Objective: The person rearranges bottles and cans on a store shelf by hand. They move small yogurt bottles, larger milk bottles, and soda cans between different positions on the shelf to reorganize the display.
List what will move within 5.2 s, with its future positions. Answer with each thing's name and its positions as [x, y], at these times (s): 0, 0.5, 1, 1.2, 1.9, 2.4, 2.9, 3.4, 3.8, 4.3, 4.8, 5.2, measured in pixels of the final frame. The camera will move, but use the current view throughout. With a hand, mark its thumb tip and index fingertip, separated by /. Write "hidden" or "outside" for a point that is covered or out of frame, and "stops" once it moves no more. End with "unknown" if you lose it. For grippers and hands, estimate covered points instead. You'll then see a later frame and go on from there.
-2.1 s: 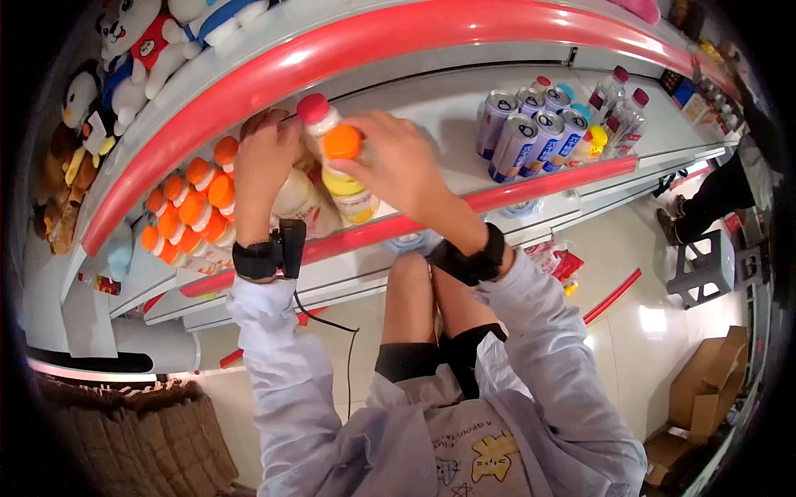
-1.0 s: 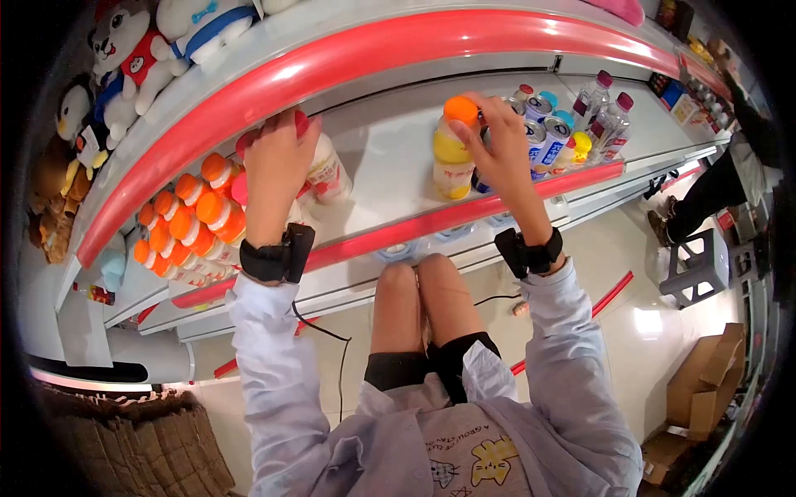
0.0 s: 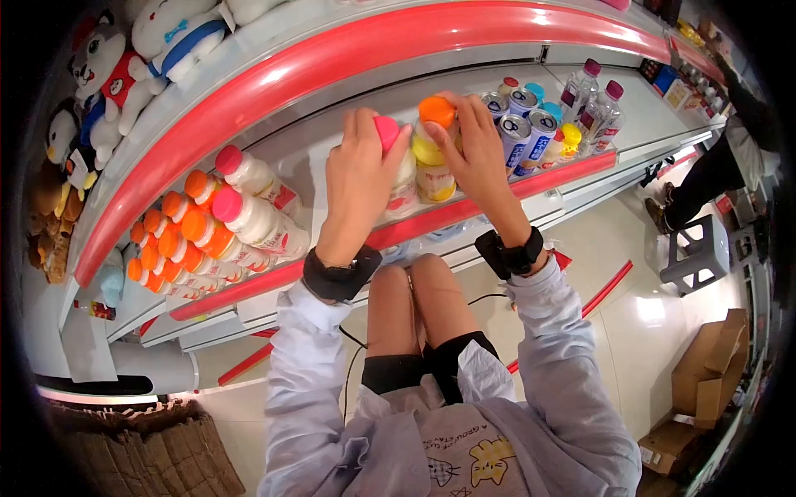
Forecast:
white milk bottle with pink cap: [260, 222] [267, 227] [331, 199] [354, 193] [341, 187] stops
white milk bottle with pink cap: [256, 179] [256, 179] [256, 179] [256, 179] [283, 176] [309, 143] [332, 131] [320, 130] stops
orange-capped yogurt bottle: [226, 245] [226, 245] [226, 245] [226, 245] [226, 245] [226, 245] [226, 245] [226, 245] [227, 254] [290, 220] [288, 212] [288, 212]
orange-capped yogurt bottle: [206, 193] [206, 193] [206, 193] [206, 193] [206, 193] [206, 193] [206, 193] [206, 193] [206, 193] [206, 193] [233, 201] [284, 155]
left hand: [408, 130]/[375, 123] [241, 181]/[224, 181] [318, 155]/[298, 159] [347, 146]/[321, 143] [276, 149]/[261, 141] [327, 124]/[300, 120] [342, 110]/[317, 99] [230, 174]/[210, 169] [218, 200]/[206, 198] [287, 160]/[269, 170] [224, 163]/[212, 161] [291, 137]/[279, 140]
right hand: [427, 127]/[442, 98] [429, 127]/[441, 98] [427, 129]/[441, 98] [427, 130]/[442, 99] [429, 127]/[444, 97] [428, 128]/[442, 96] [430, 128]/[445, 96] [431, 128]/[445, 96] [445, 120]/[463, 83] [329, 155]/[319, 128] [334, 163]/[320, 137] [334, 164]/[320, 135]

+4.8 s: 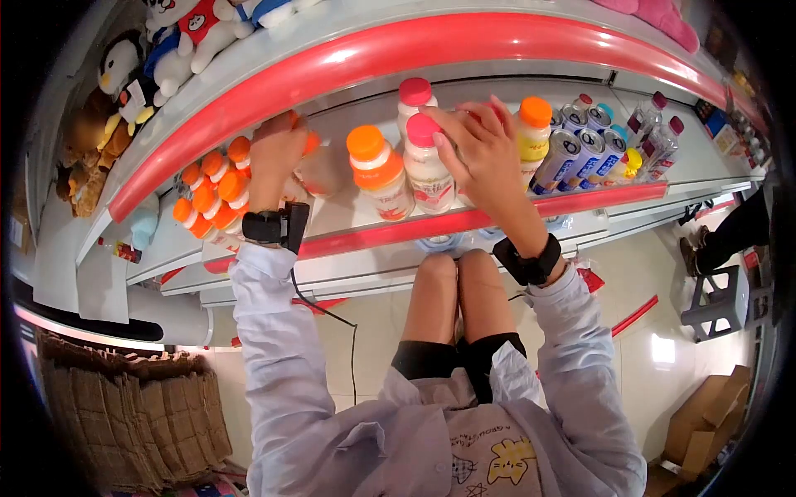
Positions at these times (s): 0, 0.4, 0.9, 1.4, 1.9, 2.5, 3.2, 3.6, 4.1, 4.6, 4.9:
orange-capped yogurt bottle: [311, 158] [379, 121] [370, 115] stops
orange-capped yogurt bottle: [243, 201] [243, 201] [243, 201] [243, 201] [268, 212] [338, 191] stops
orange-capped yogurt bottle: [245, 157] [245, 157] [245, 157] [245, 157] [245, 157] [245, 157] [277, 165] [327, 131] stops
orange-capped yogurt bottle: [221, 214] [221, 214] [221, 214] [221, 214] [221, 214] [221, 214] [221, 214] [221, 214] [239, 221] [292, 205] [293, 198]
orange-capped yogurt bottle: [218, 168] [218, 168] [218, 168] [218, 168] [218, 168] [218, 168] [218, 168] [218, 168] [218, 168] [218, 168] [243, 189]
left hand: [305, 119]/[289, 116] [385, 106]/[368, 108] [347, 110]/[327, 108] [395, 204]/[378, 158] [249, 180]/[228, 170] [335, 153]/[309, 150] [267, 136]/[254, 127] [333, 116]/[319, 107] [220, 177]/[196, 162] [273, 174]/[254, 164] [249, 159]/[233, 159]

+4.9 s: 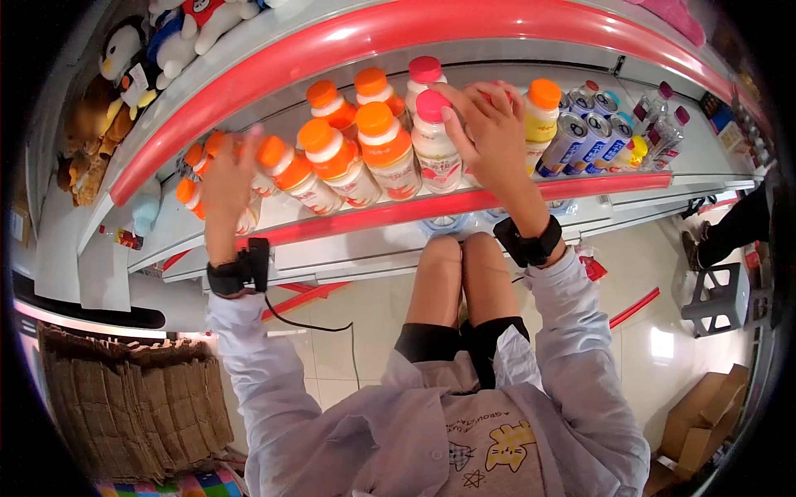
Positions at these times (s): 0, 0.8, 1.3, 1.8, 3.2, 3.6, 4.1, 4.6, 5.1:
orange-capped yogurt bottle: [247, 168] [285, 123] stops
orange-capped yogurt bottle: [200, 203] [200, 203] [200, 203] [221, 209] [266, 191] [266, 191] [266, 191] [262, 186] [231, 187]
orange-capped yogurt bottle: [200, 160] [200, 160] [200, 160] [200, 160] [242, 148] [250, 138] [246, 134] [250, 140] [250, 140]
left hand: [255, 136]/[238, 138] [287, 113]/[273, 107] [292, 107]/[274, 100] [193, 179]/[182, 185] [239, 141]/[229, 133] [254, 127]/[240, 116] [254, 128]/[244, 119] [267, 177]/[239, 170] [229, 180]/[211, 177]
right hand: [445, 114]/[441, 88] [447, 114]/[441, 87] [447, 113]/[442, 89] [445, 113]/[441, 89] [446, 113]/[442, 86] [446, 112]/[442, 85] [454, 122]/[454, 84] [509, 125]/[511, 86] [508, 123]/[505, 87]

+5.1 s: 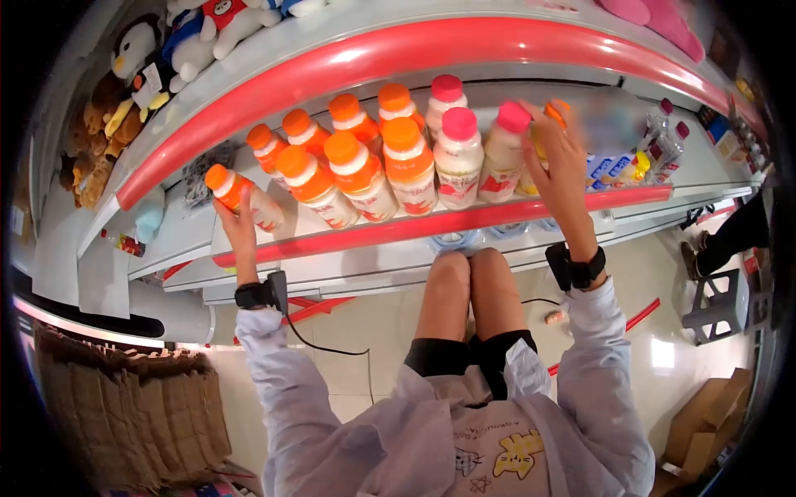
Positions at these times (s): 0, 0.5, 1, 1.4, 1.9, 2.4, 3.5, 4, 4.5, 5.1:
orange-capped yogurt bottle: [244, 198] [243, 177] [242, 175] [242, 175] [242, 175] [242, 175] [250, 185] stops
orange-capped yogurt bottle: [270, 150] [270, 150] [270, 153] [238, 215] [229, 214] [229, 215] [235, 221] [235, 220] [236, 220] [257, 220]
left hand: [243, 190]/[223, 186] [248, 180]/[218, 179] [304, 178]/[267, 160] [258, 226]/[226, 210] [243, 235]/[225, 208] [236, 238]/[218, 210] [228, 174]/[206, 147] [218, 183]/[191, 170] [219, 184]/[201, 173] [301, 160]/[281, 152]

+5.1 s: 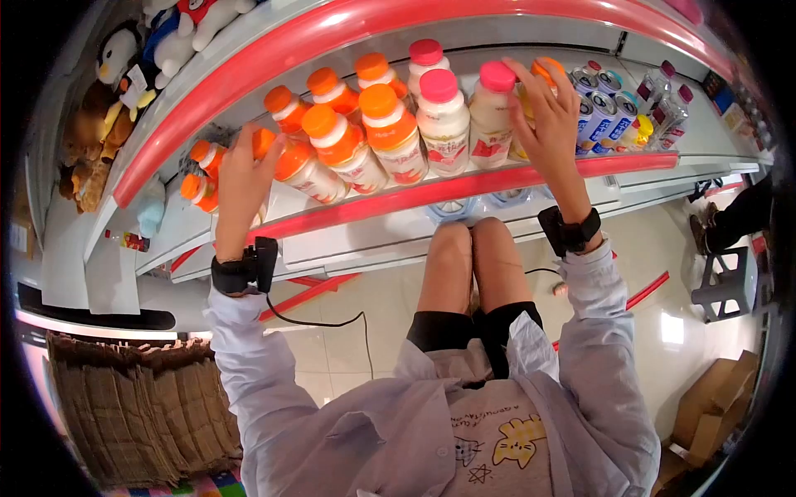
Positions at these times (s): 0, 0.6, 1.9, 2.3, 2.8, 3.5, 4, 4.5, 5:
orange-capped yogurt bottle: [345, 150] [345, 150] [345, 150] [345, 150] [345, 150] [281, 177] [291, 180] stops
orange-capped yogurt bottle: [333, 94] [333, 94] [333, 94] [333, 94] [333, 94] [333, 94] [344, 114] [287, 139] [257, 123]
orange-capped yogurt bottle: [302, 168] [248, 187] [234, 183] stops
orange-capped yogurt bottle: [290, 112] [290, 112] [263, 151] [253, 155] [230, 141] stops
left hand: [282, 138]/[263, 132] [227, 167]/[209, 161] [244, 124]/[232, 118] [232, 135]/[217, 128] [330, 108]/[306, 107] [261, 152]/[240, 139] [339, 83]/[320, 68] [267, 114]/[253, 106] [277, 131]/[264, 102]

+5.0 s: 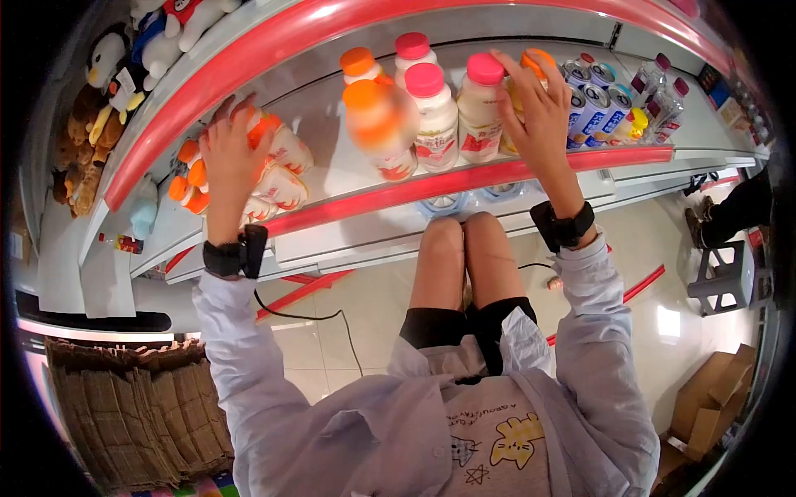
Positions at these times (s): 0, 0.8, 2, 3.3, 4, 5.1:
white milk bottle with pink cap: [432, 118] [432, 118] [432, 118] [426, 125] [334, 149] [356, 147]
white milk bottle with pink cap: [413, 60] [413, 60] [413, 60] [413, 60] [413, 60] [371, 102]
orange-capped yogurt bottle: [379, 130] [339, 145] [304, 171] stops
orange-capped yogurt bottle: [364, 72] [364, 72] [311, 128] [308, 133] hidden hidden
left hand: [263, 130]/[249, 100] [318, 125]/[301, 106] [294, 97]/[277, 88] [298, 104]/[286, 89] [294, 98]/[285, 88] [352, 70]/[324, 62]
right hand: [499, 92]/[498, 55] [500, 92]/[499, 55] [500, 93]/[498, 54] [407, 95]/[420, 66] [297, 136]/[313, 96] [481, 105]/[475, 92]

